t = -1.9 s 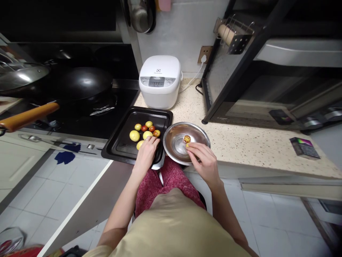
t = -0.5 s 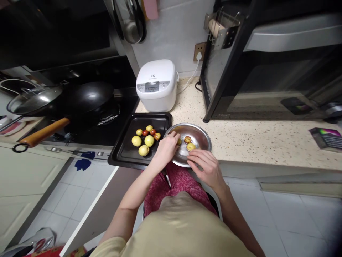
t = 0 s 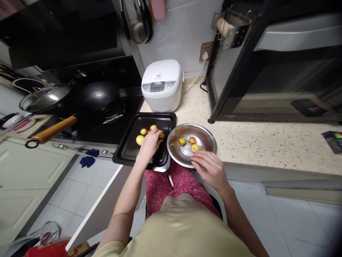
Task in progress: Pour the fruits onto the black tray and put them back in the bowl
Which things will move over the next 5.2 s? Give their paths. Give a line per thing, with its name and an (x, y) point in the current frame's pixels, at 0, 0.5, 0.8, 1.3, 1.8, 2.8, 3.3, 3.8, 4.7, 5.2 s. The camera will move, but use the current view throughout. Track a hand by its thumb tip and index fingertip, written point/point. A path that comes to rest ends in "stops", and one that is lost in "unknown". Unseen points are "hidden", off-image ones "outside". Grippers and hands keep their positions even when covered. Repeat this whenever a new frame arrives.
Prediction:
orange-yellow jujube: (162, 135) (163, 135) (161, 133) (181, 148) stops
red and yellow jujube: (157, 132) (157, 132) (157, 132) (157, 132) (157, 132) (157, 132) (163, 131) (189, 153) stops
left hand: (160, 139)/(164, 133) (161, 138)/(165, 138) (162, 136)/(165, 132) (182, 151)/(185, 147) (183, 152)/(185, 148) (157, 138)/(157, 131) (160, 135)/(163, 132) (189, 158)/(192, 149) (186, 169)/(188, 158) (185, 168)/(186, 156)
right hand: (194, 162)/(189, 161) (195, 162)/(191, 161) (195, 161)/(191, 160) (196, 161)/(191, 160) (196, 161)/(193, 160) (194, 161)/(191, 161) (198, 161)/(193, 161) (191, 159)/(190, 151) (194, 153)/(188, 154) (193, 152)/(191, 152)

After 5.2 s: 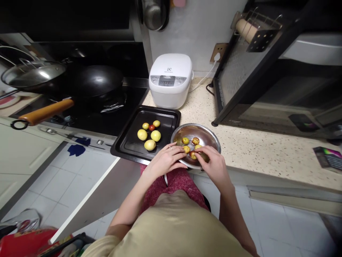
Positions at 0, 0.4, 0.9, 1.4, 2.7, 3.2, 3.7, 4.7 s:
dark red jujube: (152, 128) (152, 128) (153, 127) (165, 132) (202, 143) stops
left hand: (188, 168)/(189, 156) (151, 130)/(154, 126) (151, 130)/(154, 128) (165, 137)/(165, 131) (193, 169)/(195, 158) (193, 169)/(194, 159) (192, 169)/(195, 157) (149, 125)/(150, 120)
right hand: (197, 153)/(194, 153) (204, 153)/(200, 153) (206, 155)/(203, 155) (197, 156)/(193, 153) (205, 146)/(198, 136) (206, 147)/(198, 139) (205, 147)/(198, 143) (212, 153)/(206, 149)

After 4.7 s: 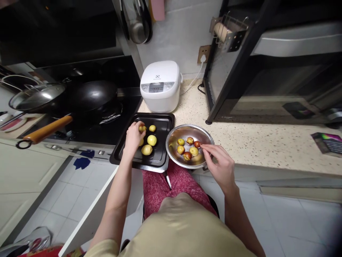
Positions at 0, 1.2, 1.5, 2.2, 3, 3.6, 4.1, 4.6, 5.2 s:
yellow speckled jujube: (142, 128) (188, 146) stops
greenish yellow jujube: (152, 128) (152, 128) (152, 128) (152, 128) (153, 126) (180, 141) stops
left hand: (144, 131)/(146, 126) (186, 149)/(189, 143) (184, 150)/(186, 148) (149, 131)/(155, 126) (153, 130)/(155, 124) (179, 144)/(182, 141) (177, 142)/(180, 144) (157, 143)/(160, 138) (150, 154)/(150, 145)
right hand: (205, 151)/(199, 147) (202, 153)/(195, 150) (193, 155)/(188, 146) (191, 157)/(186, 152) (195, 157)/(189, 153) (195, 157)/(191, 152) (195, 156)/(191, 153) (193, 156)/(189, 153) (192, 159)/(186, 155)

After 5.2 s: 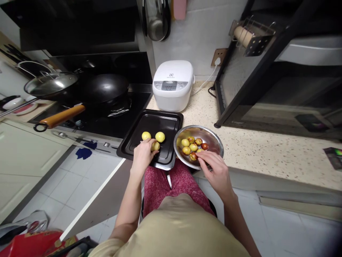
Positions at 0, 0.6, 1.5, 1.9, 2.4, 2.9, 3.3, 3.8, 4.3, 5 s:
large pale yellow fruit: (155, 146) (177, 149) (206, 146) (201, 145) stops
large yellow-green fruit: (160, 136) (160, 136) (160, 136) (160, 136) (160, 136) (165, 136) (165, 135) (189, 137) (191, 138) (192, 137)
left hand: (156, 151)/(157, 142) (181, 155)/(176, 145) (188, 157)/(190, 142) (188, 159)/(192, 144) (173, 146)/(176, 137) (163, 143)/(168, 133) (163, 139)/(168, 132) (189, 143)/(192, 134) (192, 143)/(196, 133) (180, 141)/(183, 128)
right hand: (200, 160)/(195, 156) (193, 162)/(189, 153) (204, 152)/(204, 140) (202, 150)/(199, 137) (200, 148)/(201, 137) (204, 149)/(205, 139) (206, 151)/(205, 142) stops

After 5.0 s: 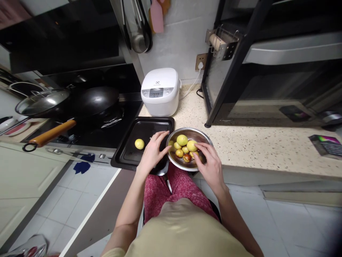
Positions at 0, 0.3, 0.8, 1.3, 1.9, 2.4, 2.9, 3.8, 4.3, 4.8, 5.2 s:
large yellow fruit: (139, 144) (139, 144) (141, 144) (169, 150) (182, 153) stops
left hand: (170, 146)/(172, 132) (145, 146)/(142, 136) (144, 147)/(144, 139) (172, 155)/(175, 144) (183, 159)/(186, 146) (185, 157)/(182, 151) (183, 153)/(183, 150) (184, 157)/(185, 150) (170, 153)/(172, 146) (161, 152)/(162, 142) (166, 156)/(166, 145)
right hand: (196, 153)/(193, 145) (195, 153)/(191, 146) (195, 153)/(191, 147) (195, 155)/(190, 149) (196, 154)/(192, 149) (196, 154)/(191, 149) (196, 153)/(192, 146) (196, 153)/(193, 146) (203, 152)/(199, 146) (211, 152)/(214, 144) (200, 154)/(204, 153)

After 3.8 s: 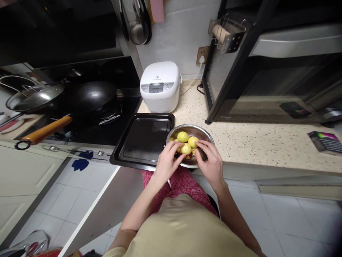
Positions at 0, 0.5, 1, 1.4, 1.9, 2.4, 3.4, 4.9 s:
stainless steel bowl: (190, 146) (190, 146) (190, 146) (190, 146) (182, 142) (156, 134) (150, 130) (172, 116)
large pale yellow fruit: (193, 142) (193, 142) (193, 142) (193, 142) (184, 137) hidden hidden hidden
large yellow-green fruit: (183, 136) (183, 136) (183, 136) (182, 138) (172, 133) (153, 134) (143, 136) hidden
large yellow fruit: (186, 149) (185, 149) (185, 149) (184, 149) (174, 149) (152, 147) (145, 147) hidden
dark red jujube: hidden hidden hidden hidden hidden (161, 128) (151, 127) hidden
pale yellow jujube: hidden (195, 152) (195, 152) (195, 152) (188, 145) (162, 135) (156, 133) hidden
left hand: (185, 154)/(186, 147) (171, 150)/(173, 143) (162, 149)/(162, 139) (166, 153)/(167, 142) (179, 157)/(173, 134) (163, 148)/(149, 129) (156, 147)/(138, 130) (157, 151)/(148, 133)
right hand: (197, 150)/(194, 143) (204, 149)/(201, 142) (212, 149)/(215, 141) (201, 151)/(204, 150) (202, 143)/(201, 145) (169, 127)/(167, 130) (158, 118)/(158, 118) (188, 107)/(187, 103)

